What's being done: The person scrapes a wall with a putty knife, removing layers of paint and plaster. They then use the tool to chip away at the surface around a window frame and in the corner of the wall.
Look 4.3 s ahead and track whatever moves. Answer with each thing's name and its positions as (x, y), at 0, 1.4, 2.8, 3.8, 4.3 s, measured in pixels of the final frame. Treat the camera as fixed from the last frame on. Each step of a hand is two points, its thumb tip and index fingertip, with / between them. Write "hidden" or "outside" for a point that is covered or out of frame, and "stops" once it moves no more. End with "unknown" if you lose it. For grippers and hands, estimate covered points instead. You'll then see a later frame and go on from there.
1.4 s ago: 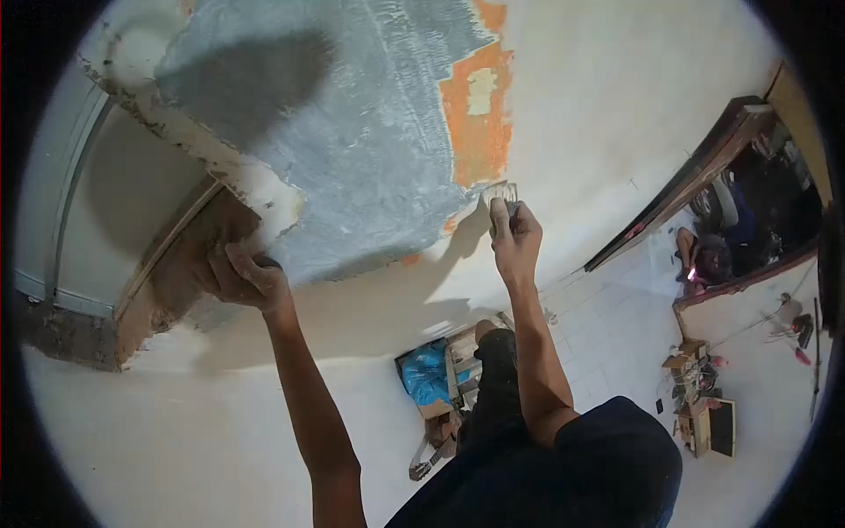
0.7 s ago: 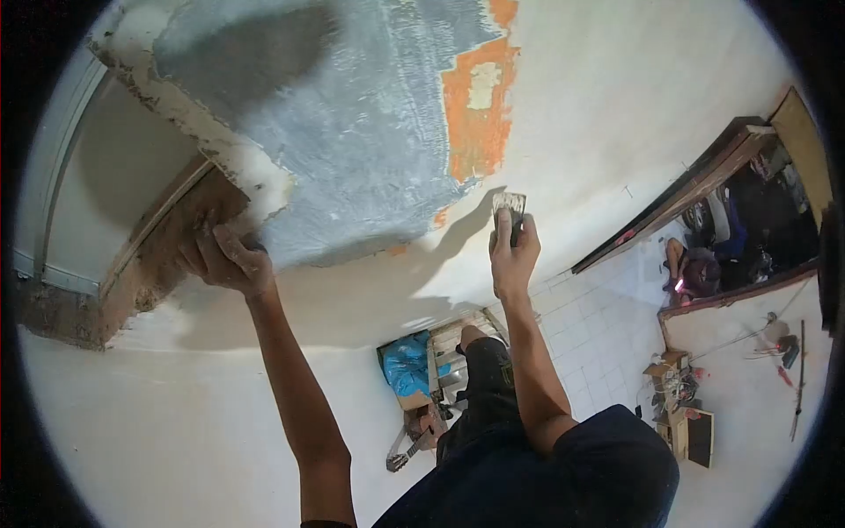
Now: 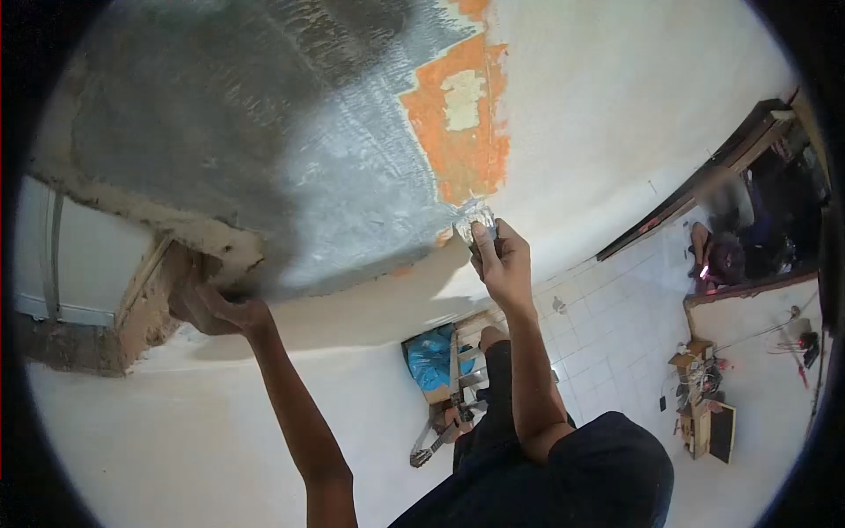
metal putty knife with dark handle: (483, 240) (473, 236) (491, 247) (544, 338) (447, 263)
left hand: (214, 269)/(197, 277) (206, 271)/(188, 271) (205, 271)/(203, 248) (210, 267)/(210, 260) (200, 277)/(198, 258)
right hand: (477, 225)/(471, 239) (467, 214)/(454, 231) (482, 227)/(482, 246) (528, 330)/(550, 321) (434, 225)/(440, 259)

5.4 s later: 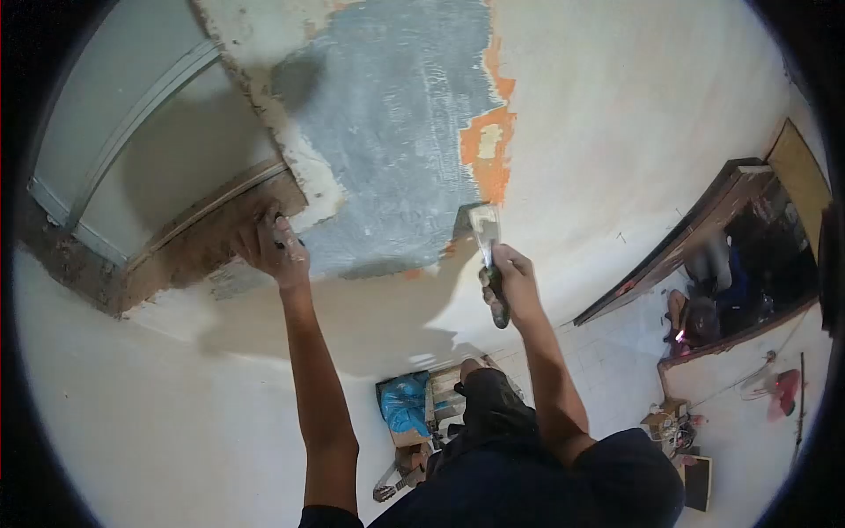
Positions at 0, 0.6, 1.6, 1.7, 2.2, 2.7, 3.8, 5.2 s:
metal putty knife with dark handle: (488, 257) (481, 257) (491, 227) (492, 227) (488, 247) (475, 226) (480, 227) (503, 224)
right hand: (497, 243)/(489, 263) (484, 245)/(479, 272) (491, 216)/(487, 253) (493, 212)/(487, 250) (486, 238)/(485, 266) (472, 215)/(465, 244) (486, 215)/(489, 235) (503, 218)/(500, 238)

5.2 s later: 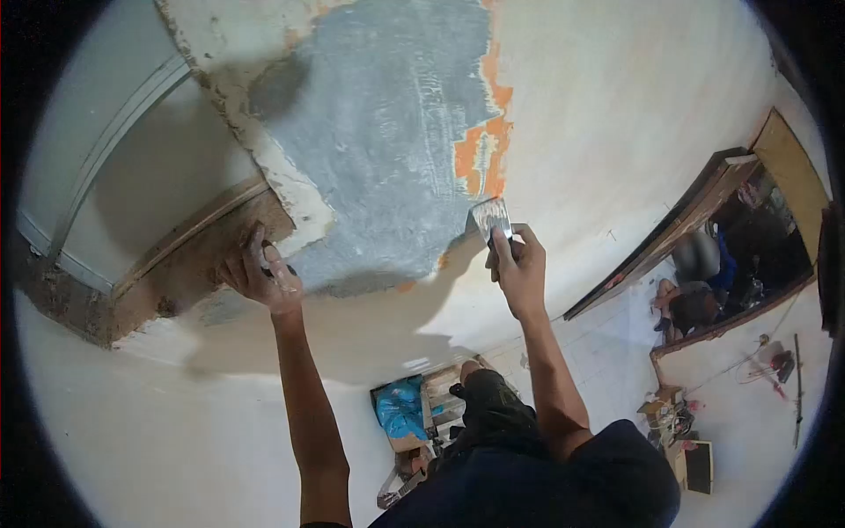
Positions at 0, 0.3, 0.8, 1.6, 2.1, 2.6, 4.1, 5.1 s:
metal putty knife with dark handle: (498, 235) (498, 227) (495, 207) (485, 225) (447, 109) (514, 272) (501, 229) (479, 88)
right hand: (498, 230)/(495, 250) (495, 217)/(497, 239) (490, 192)/(495, 221) (480, 213)/(485, 235) (433, 91)/(448, 113) (506, 263)/(510, 277) (496, 218)/(497, 239) (468, 63)/(475, 99)

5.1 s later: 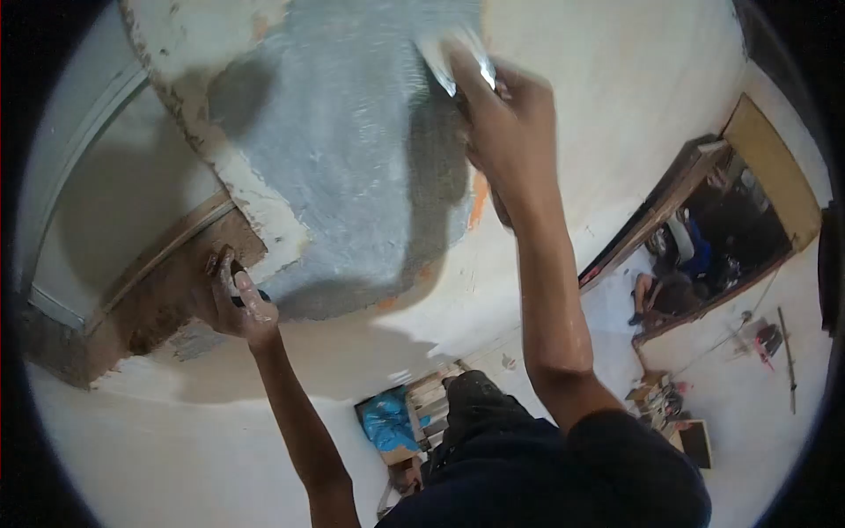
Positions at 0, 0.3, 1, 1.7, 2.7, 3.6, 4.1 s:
metal putty knife with dark handle: (469, 86) (486, 330) (482, 227) (486, 214) (517, 265) outside outside
right hand: (459, 59)/(462, 99) (476, 322)/(486, 338) (482, 211)/(479, 240) (481, 195)/(474, 224) (512, 246)/(511, 255) outside (564, 13)/outside

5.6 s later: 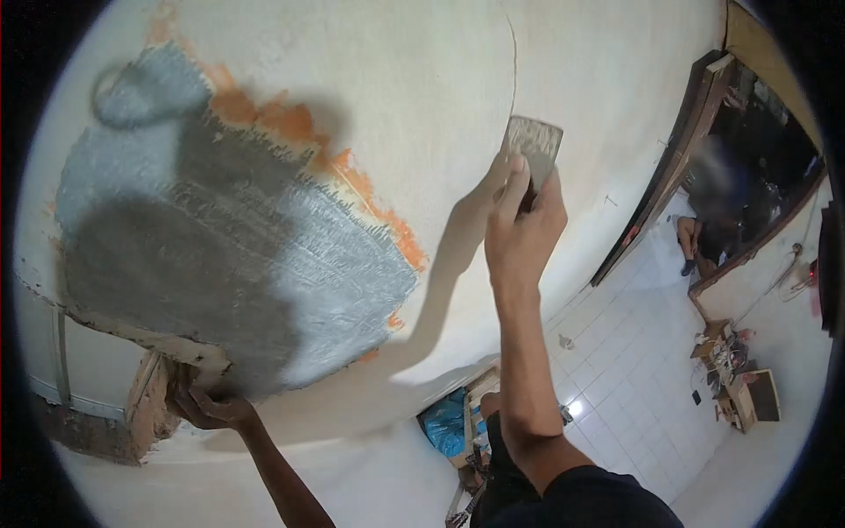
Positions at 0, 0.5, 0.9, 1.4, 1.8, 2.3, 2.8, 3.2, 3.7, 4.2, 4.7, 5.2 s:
metal putty knife with dark handle: (528, 172) (434, 306) (440, 313) (543, 414) (480, 392) (469, 321) (468, 320) (429, 374) (345, 428) (347, 451) (339, 432) (393, 405)
left hand: (194, 395)/(179, 373) (206, 389)/(184, 381) (200, 378)/(185, 360) (191, 374)/(180, 366) (193, 369)/(183, 362) (196, 366)/(185, 360) (201, 370)/(185, 357) (195, 369)/(184, 355) (180, 408)/(171, 394) (146, 424)/(149, 423) (135, 382)/(137, 390) (131, 390)/(138, 390)
right hand: (518, 160)/(514, 175) (426, 295)/(419, 302) (426, 322)/(428, 318) (525, 405)/(526, 401) (481, 383)/(461, 393) (456, 330)/(459, 321) (458, 312)/(457, 321) (433, 378)/(432, 377) (335, 434)/(325, 413) (336, 452)/(333, 439) (332, 438)/(327, 419) (390, 415)/(393, 394)

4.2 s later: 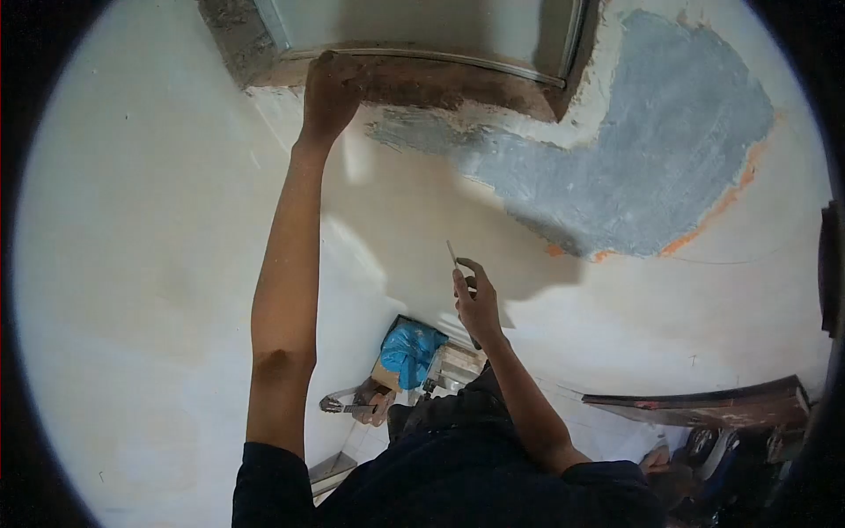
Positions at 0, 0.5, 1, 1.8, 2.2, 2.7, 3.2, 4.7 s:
metal putty knife with dark handle: (461, 280) (478, 263) (511, 293) (564, 297) (585, 306) (699, 340) (778, 250) (724, 31)
left hand: (365, 66)/(362, 70) (392, 41)/(370, 47) (379, 39)/(370, 48) (370, 40)/(358, 53) (369, 45)/(346, 52) (362, 41)/(346, 53) (411, 67)/(403, 54) (427, 70)/(423, 74)
right hand: (456, 271)/(458, 261) (470, 260)/(478, 246) (504, 296)/(517, 287) (556, 299)/(572, 285) (579, 311)/(592, 302) (703, 332)/(697, 324) (769, 268)/(783, 240) (746, 61)/(734, 27)

